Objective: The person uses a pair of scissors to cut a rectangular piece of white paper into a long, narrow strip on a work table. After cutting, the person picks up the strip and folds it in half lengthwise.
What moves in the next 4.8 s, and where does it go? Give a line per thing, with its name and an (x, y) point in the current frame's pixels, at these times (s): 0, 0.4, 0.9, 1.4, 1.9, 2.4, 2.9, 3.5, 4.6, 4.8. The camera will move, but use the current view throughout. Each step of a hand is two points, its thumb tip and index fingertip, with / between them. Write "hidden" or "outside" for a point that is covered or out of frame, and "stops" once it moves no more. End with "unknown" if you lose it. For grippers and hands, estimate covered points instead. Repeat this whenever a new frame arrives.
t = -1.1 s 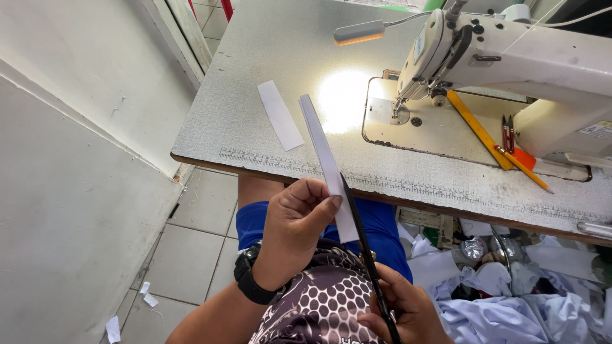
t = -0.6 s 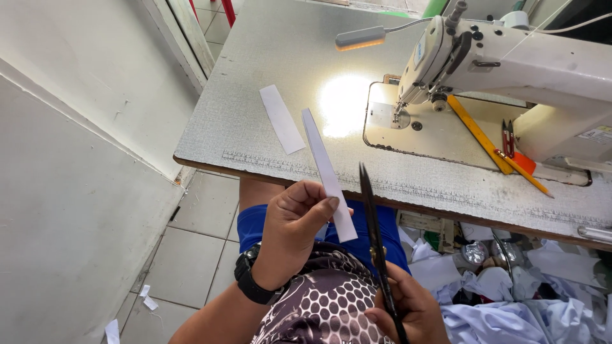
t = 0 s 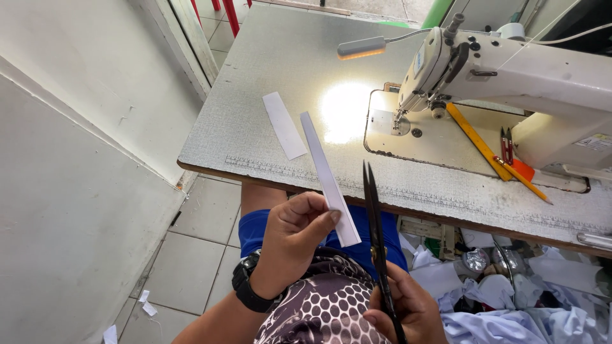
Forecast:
black tailor scissors: (378, 251) (389, 222) (382, 213) (386, 219) (378, 223) (363, 258) (360, 260) stops
long narrow white paper strip: (329, 180) (353, 218) (339, 207) (330, 188) (330, 184) (318, 167) (319, 163) (316, 161) (320, 164) (320, 165)
left hand: (337, 215)/(335, 216) (356, 251)/(360, 254) (348, 235)/(359, 236) (334, 218)/(338, 224) (342, 216)/(339, 223) (331, 190)/(327, 204) (328, 192)/(302, 166) (327, 193)/(295, 169) (329, 196)/(301, 171) (329, 196)/(303, 171)
right hand: (363, 310)/(376, 260) (362, 276)/(385, 231) (353, 267)/(375, 225) (355, 266)/(381, 228) (354, 273)/(374, 230) (351, 317)/(357, 261) (348, 320)/(355, 264) (346, 316)/(352, 259) stops

